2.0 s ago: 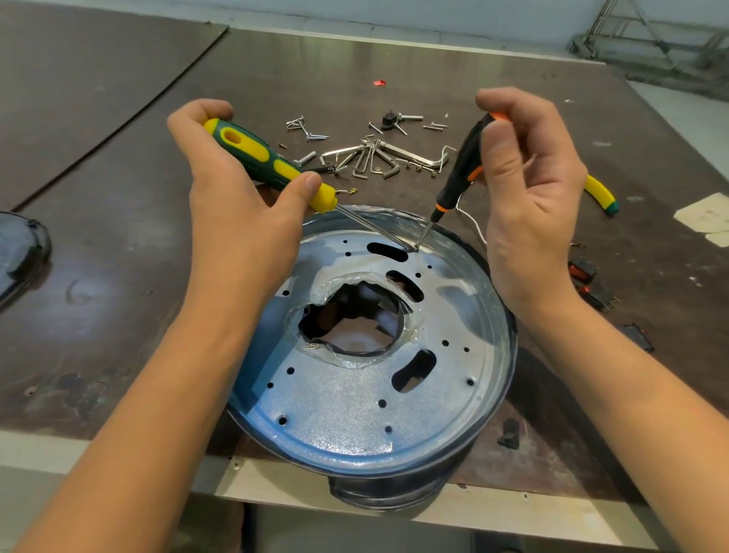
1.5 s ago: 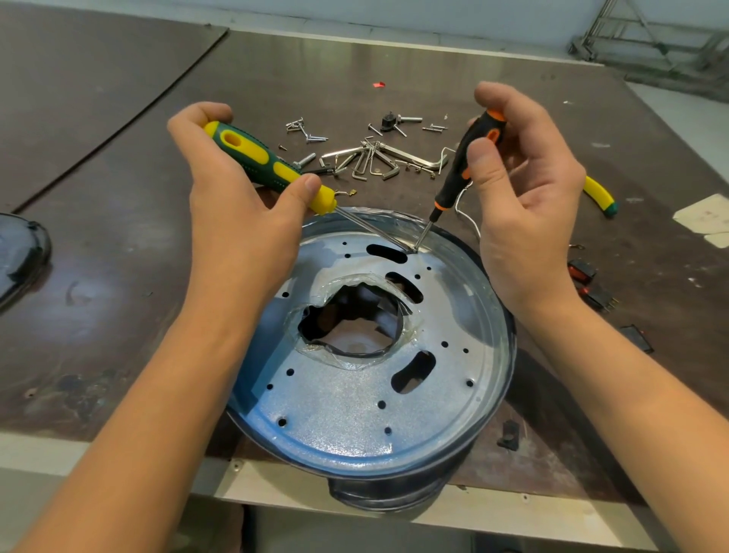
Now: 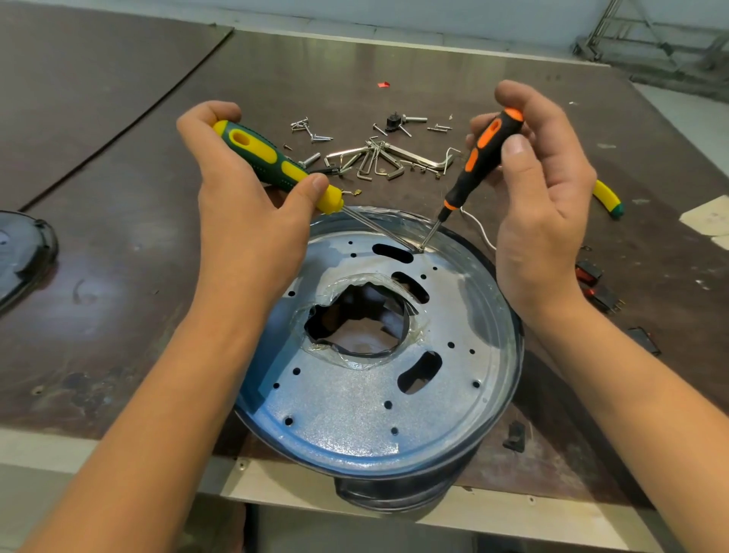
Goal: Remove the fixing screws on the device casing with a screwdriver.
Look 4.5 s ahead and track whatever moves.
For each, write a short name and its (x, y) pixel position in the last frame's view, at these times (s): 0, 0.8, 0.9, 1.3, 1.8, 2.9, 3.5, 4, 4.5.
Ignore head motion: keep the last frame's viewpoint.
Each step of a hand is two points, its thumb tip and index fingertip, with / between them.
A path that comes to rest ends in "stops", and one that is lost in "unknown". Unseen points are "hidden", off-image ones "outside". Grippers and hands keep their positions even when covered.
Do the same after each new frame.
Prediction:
right hand: (501, 144)/(496, 102) (491, 137)/(498, 103) (489, 143)/(500, 102) (497, 148)/(498, 107) (506, 140)/(500, 109) (509, 140)/(520, 118) (496, 147)/(501, 105) stops

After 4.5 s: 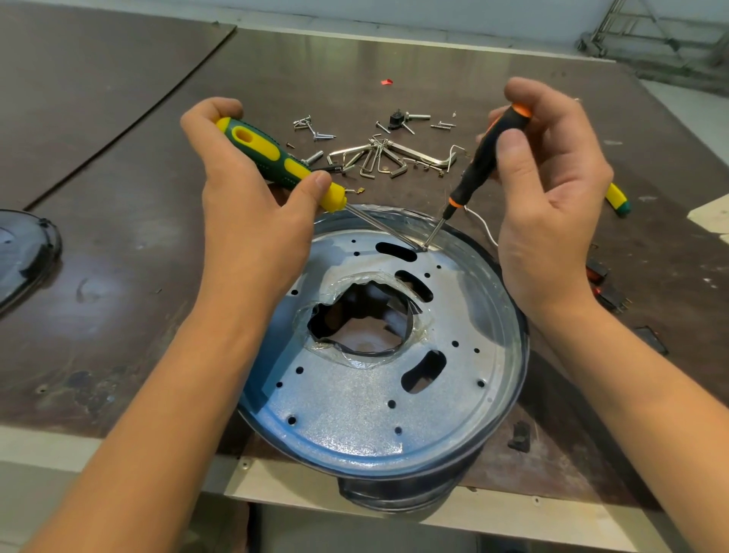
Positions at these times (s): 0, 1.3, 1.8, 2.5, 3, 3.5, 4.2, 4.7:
black and orange screwdriver: (478, 170) (493, 191) (482, 178) (477, 170) (478, 175) (479, 170) (460, 168) (465, 169)
left hand: (326, 170)/(253, 111) (326, 171)/(253, 109) (326, 171)/(254, 112) (326, 171)/(253, 109) (326, 170)/(253, 110) (326, 170)/(253, 110) (330, 170)/(264, 93) (328, 167)/(265, 90)
right hand: (505, 138)/(507, 99) (509, 122)/(511, 111) (497, 137)/(516, 122) (515, 142)/(514, 99) (496, 133)/(513, 99) (508, 145)/(512, 100) (478, 139)/(479, 94) (485, 132)/(488, 97)

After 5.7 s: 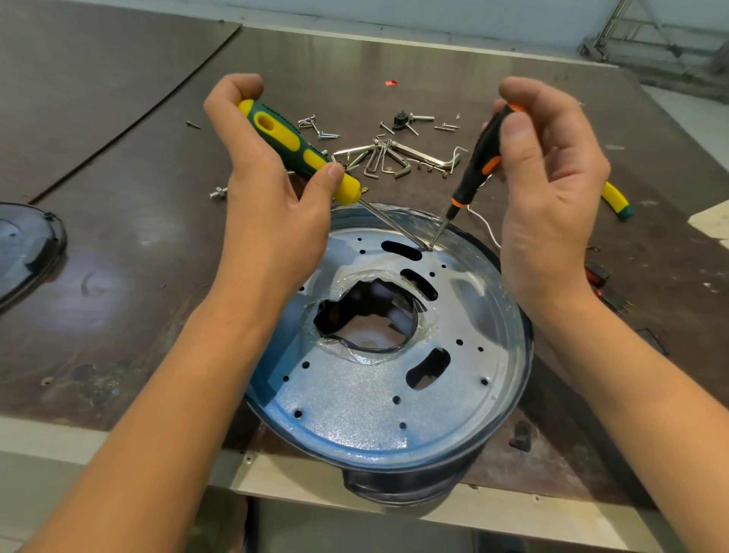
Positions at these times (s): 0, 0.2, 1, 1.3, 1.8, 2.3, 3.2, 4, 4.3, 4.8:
green and yellow screwdriver: (312, 158) (311, 159) (309, 161) (308, 161) (313, 164) (317, 165) (311, 166) (165, 263) (234, 306) (242, 262)
black and orange screwdriver: (475, 171) (473, 170) (472, 171) (473, 170) (532, 103) (440, 229) (442, 220) (562, 290) (538, 308) (542, 308)
left hand: (335, 166)/(272, 89) (335, 166)/(273, 93) (334, 167)/(272, 94) (331, 168)/(269, 95) (332, 171)/(274, 100) (333, 168)/(272, 95) (328, 167)/(263, 102) (185, 261)/(100, 263) (238, 339)/(249, 310) (243, 294)/(267, 269)
right hand: (504, 127)/(503, 95) (500, 136)/(501, 93) (469, 138)/(489, 102) (482, 142)/(500, 99) (504, 85)/(509, 20) (433, 242)/(436, 235) (437, 233)/(450, 227) (528, 301)/(547, 307) (509, 324)/(512, 307) (532, 281)/(528, 256)

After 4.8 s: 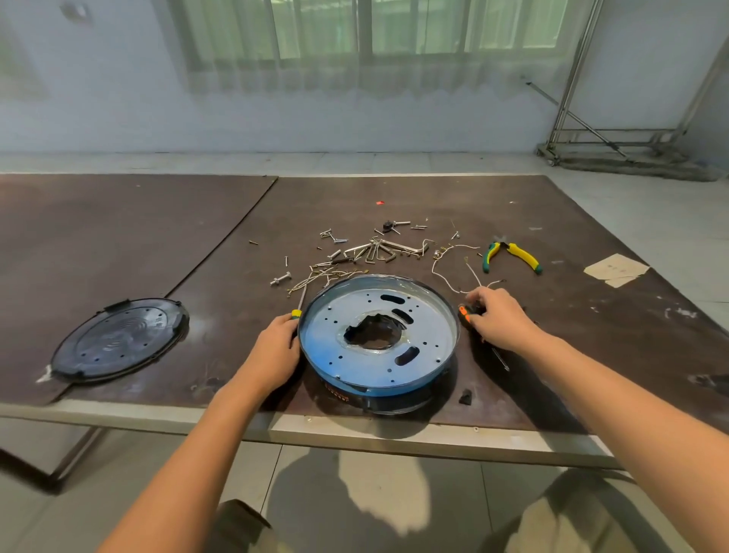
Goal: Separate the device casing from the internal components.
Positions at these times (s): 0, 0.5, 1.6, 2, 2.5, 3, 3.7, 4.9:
green and yellow screwdriver: (295, 318) (275, 326) hidden hidden hidden (216, 314) stops
round blue metal plate with holes: (379, 335) (399, 328) (306, 319) (318, 308) (295, 321) (287, 344) (302, 340) (302, 340)
black plastic ring casing with red lettering: (385, 402) (385, 402) (388, 347) (419, 321) (430, 273) (415, 263) (414, 260) (452, 245)
left hand: (299, 333)/(310, 320) (256, 336)/(268, 317) (242, 332)/(252, 323) (259, 326)/(263, 313) (231, 340)/(237, 323) (222, 360)/(235, 336) (344, 295)/(351, 291) (459, 341)/(463, 335)
right hand: (468, 313)/(466, 299) (471, 314)/(460, 313) (396, 408)/(393, 391) (450, 360)/(436, 359) (461, 312)/(456, 308) (449, 297)/(445, 295) (453, 286)/(450, 288) (486, 271)/(476, 268)

